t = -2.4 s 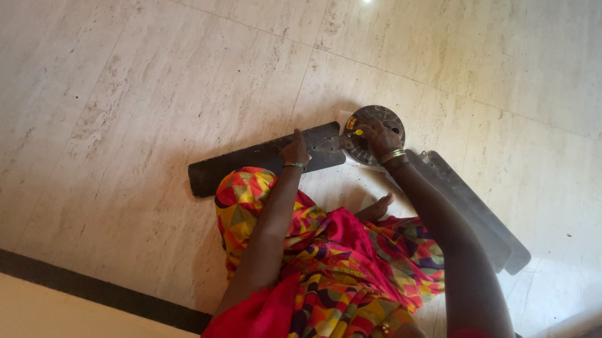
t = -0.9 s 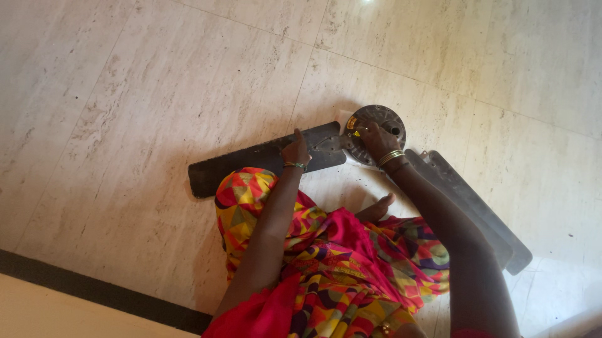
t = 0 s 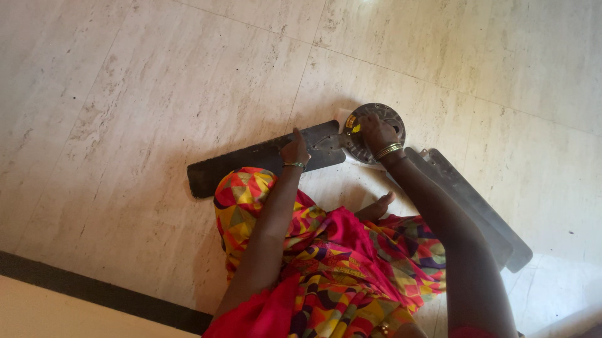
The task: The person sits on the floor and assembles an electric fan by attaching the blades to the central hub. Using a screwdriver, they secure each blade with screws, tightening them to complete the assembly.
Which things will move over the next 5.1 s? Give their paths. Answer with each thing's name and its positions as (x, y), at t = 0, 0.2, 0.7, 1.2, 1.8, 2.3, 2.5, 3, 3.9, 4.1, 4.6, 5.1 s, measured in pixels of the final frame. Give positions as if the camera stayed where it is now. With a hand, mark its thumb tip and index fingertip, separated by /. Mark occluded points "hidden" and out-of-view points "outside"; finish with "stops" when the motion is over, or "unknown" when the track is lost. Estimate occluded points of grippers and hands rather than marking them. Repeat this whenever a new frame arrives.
left hand: (308, 156)/(292, 127) (309, 155)/(291, 127) (349, 138)/(346, 122) (355, 128)/(356, 121) (363, 138)/(361, 125) (360, 137)/(358, 121) (361, 137)/(360, 118) (363, 136)/(361, 121) (362, 137)/(360, 125) (358, 129)/(361, 124) (356, 131)/(359, 117) (354, 132)/(362, 112)
right hand: (365, 130)/(362, 123) (357, 129)/(360, 126) (352, 115)/(368, 129) (355, 133)/(351, 118) (358, 138)/(359, 124) (362, 131)/(365, 123) (360, 137)/(361, 125) (363, 135)/(364, 123) (363, 130)/(368, 126) (361, 129)/(371, 128) (362, 137)/(362, 122) (360, 134)/(366, 121)

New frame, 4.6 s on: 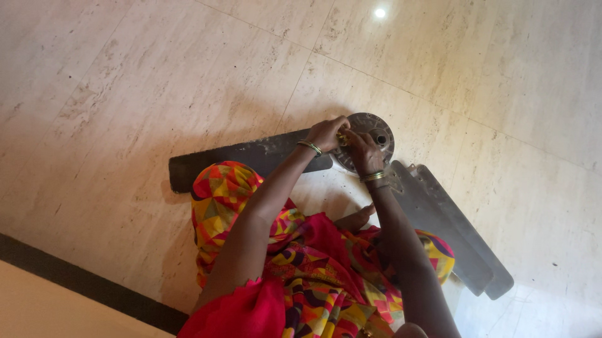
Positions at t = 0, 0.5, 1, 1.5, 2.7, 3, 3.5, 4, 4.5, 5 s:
dark fan blade with chipped edge: (250, 158) (248, 157) (245, 156) (246, 155) (237, 149) stops
left hand: (342, 139)/(346, 126) (340, 140)/(349, 121) (341, 142)/(350, 124) (305, 166)/(309, 171) (282, 155)/(290, 165) stops
right hand: (346, 144)/(347, 130) (345, 142)/(351, 130) (346, 140)/(348, 129) (351, 136)/(350, 126) (337, 133)/(338, 125) (342, 137)/(343, 136) (334, 135)/(338, 136) (333, 127)/(335, 128) (331, 128)/(334, 130) (334, 138)/(337, 143)

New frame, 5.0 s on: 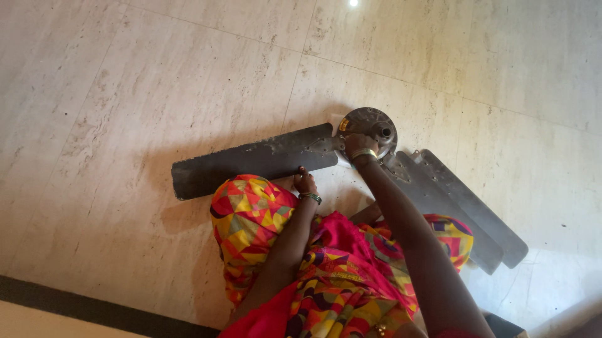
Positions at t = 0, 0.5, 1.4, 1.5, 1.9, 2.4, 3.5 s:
yellow-handled screwdriver: hidden (409, 158) (514, 205) (517, 219) (559, 308) (515, 249) (469, 149)
dark fan blade with chipped edge: (255, 161) (256, 162) (267, 162) stops
left hand: (301, 164)/(306, 171) (299, 161)/(302, 165) (380, 218)/(360, 223) (380, 219)/(360, 223) (382, 219)/(370, 220) (387, 217)/(377, 221) (399, 227)/(391, 224)
right hand: (348, 140)/(350, 144) (414, 157)/(416, 159) (548, 192)/(518, 185) (558, 204)/(527, 195) outside/(558, 286) (547, 239)/(513, 224) (485, 147)/(489, 143)

